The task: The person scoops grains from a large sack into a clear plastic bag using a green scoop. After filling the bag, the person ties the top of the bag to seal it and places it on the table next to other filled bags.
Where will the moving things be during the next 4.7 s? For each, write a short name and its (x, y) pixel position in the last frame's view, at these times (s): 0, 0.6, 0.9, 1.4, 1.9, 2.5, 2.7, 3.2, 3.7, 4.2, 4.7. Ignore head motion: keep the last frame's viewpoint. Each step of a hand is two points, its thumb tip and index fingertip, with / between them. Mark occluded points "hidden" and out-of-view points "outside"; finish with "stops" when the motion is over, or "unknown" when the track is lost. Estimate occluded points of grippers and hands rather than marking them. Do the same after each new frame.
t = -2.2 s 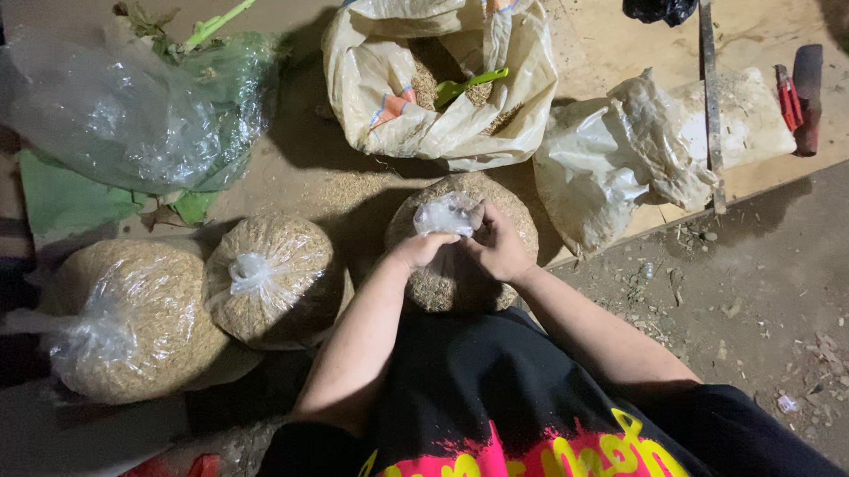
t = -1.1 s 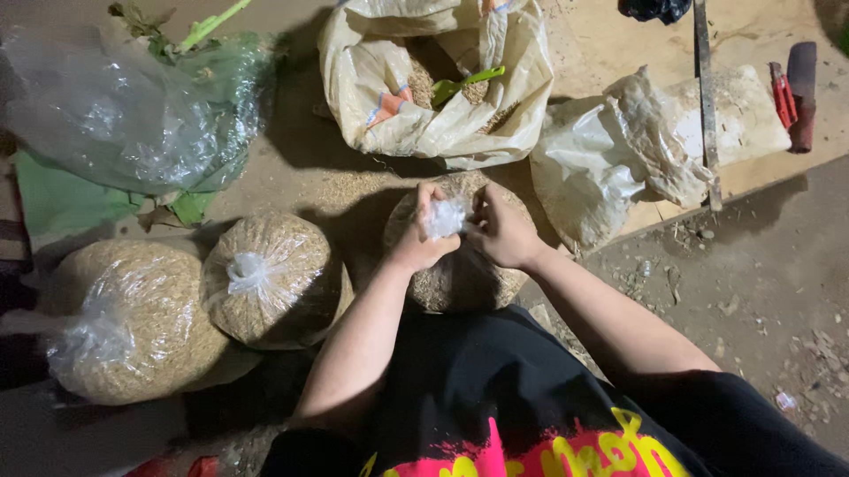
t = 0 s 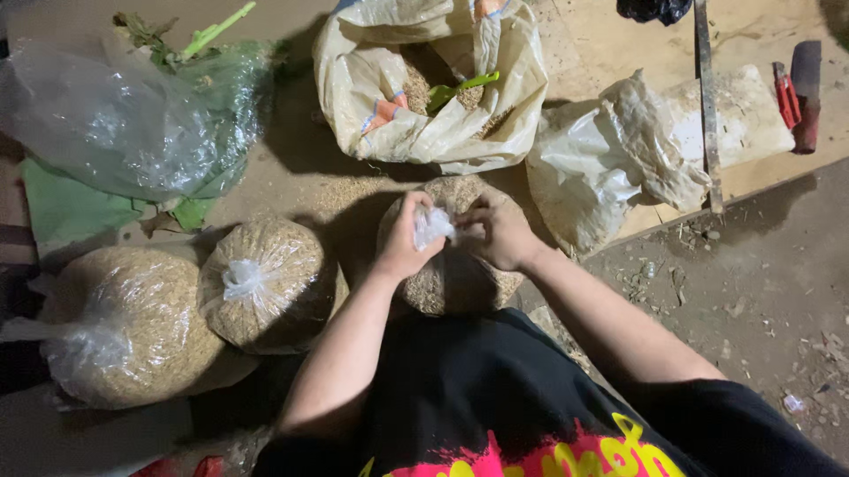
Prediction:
left hand: (442, 239)/(430, 206) (452, 241)/(445, 205) (448, 240)/(437, 208) (440, 242)/(418, 236) (443, 244)/(441, 238) (455, 243)/(448, 232) (451, 239)/(445, 228) (448, 233)/(438, 220) (458, 243)/(450, 241) (451, 238)/(449, 242) (470, 245)/(456, 235)
right hand: (464, 244)/(462, 227) (464, 241)/(463, 238) (465, 241)/(466, 222) (465, 247)/(466, 226) (473, 249)/(460, 225) (479, 240)/(482, 221) (479, 242)/(475, 230) (462, 243)/(451, 241) (472, 243)/(467, 237) (463, 238)/(463, 214) (480, 240)/(486, 226)

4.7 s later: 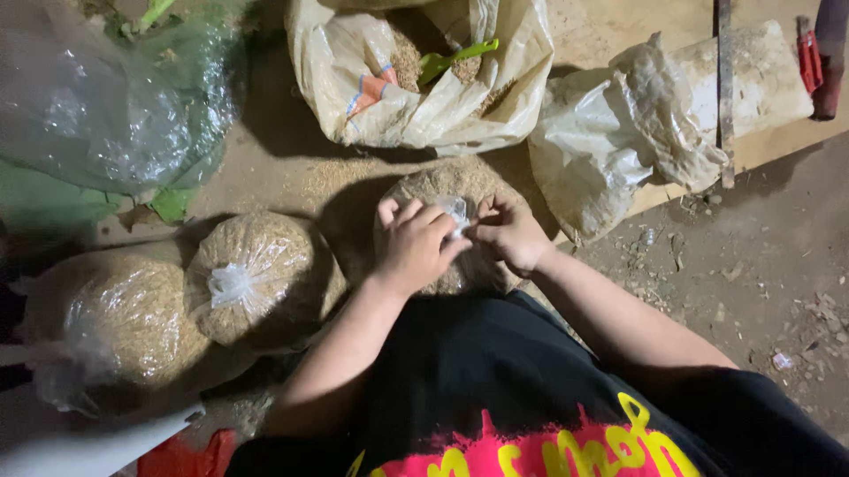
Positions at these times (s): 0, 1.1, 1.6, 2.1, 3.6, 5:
left hand: (467, 243)/(452, 232) (454, 220)/(450, 218) (462, 246)/(449, 233) (466, 227)/(456, 222) (468, 233)/(459, 225) (430, 196)/(423, 215)
right hand: (476, 232)/(482, 218) (476, 236)/(464, 229) (478, 241)/(485, 220) (471, 244)/(490, 223) (463, 221)/(465, 231) (443, 238)/(435, 219)

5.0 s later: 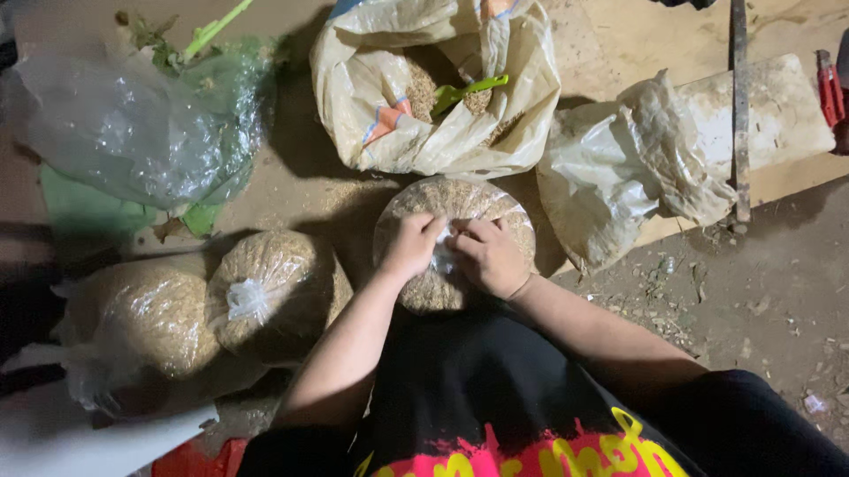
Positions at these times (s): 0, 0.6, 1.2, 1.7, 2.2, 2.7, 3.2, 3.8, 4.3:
left hand: (445, 219)/(439, 237) (455, 237)/(440, 242) (450, 223)/(436, 237) (451, 222)/(445, 236) (457, 231)/(445, 238) (454, 239)/(446, 248) (430, 247)/(430, 240) (456, 242)/(456, 221) (467, 230)/(458, 217)
right hand: (457, 260)/(449, 242) (467, 256)/(457, 245) (444, 245)/(443, 229) (445, 252)/(449, 241) (443, 250)/(450, 237) (448, 253)/(441, 233) (464, 235)/(474, 206) (456, 228)/(466, 223) (460, 220)/(464, 221)

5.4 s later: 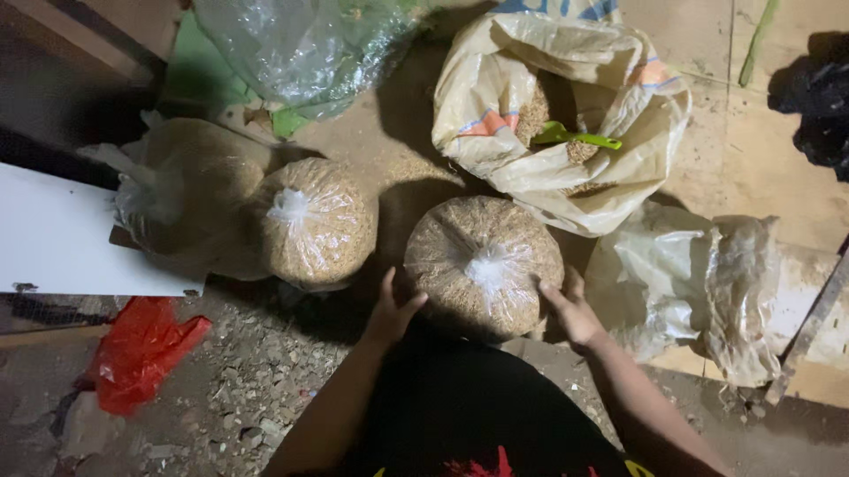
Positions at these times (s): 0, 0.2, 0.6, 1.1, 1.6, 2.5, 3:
clear plastic bag of grain: (483, 268) (466, 267) (432, 261) (411, 245) (411, 245) (411, 245) (446, 240)
left hand: (425, 299)/(398, 269) (425, 297)/(387, 273) (392, 294)/(360, 276) (352, 301)/(347, 279) (251, 276)/(249, 281) (279, 260)/(276, 261) (399, 267)/(398, 261)
right hand: (540, 282)/(572, 261) (502, 279)/(547, 258) (461, 268)/(515, 243) (505, 259)/(522, 252) (534, 249)/(565, 252) (545, 271)/(541, 278) (538, 242)/(546, 244)

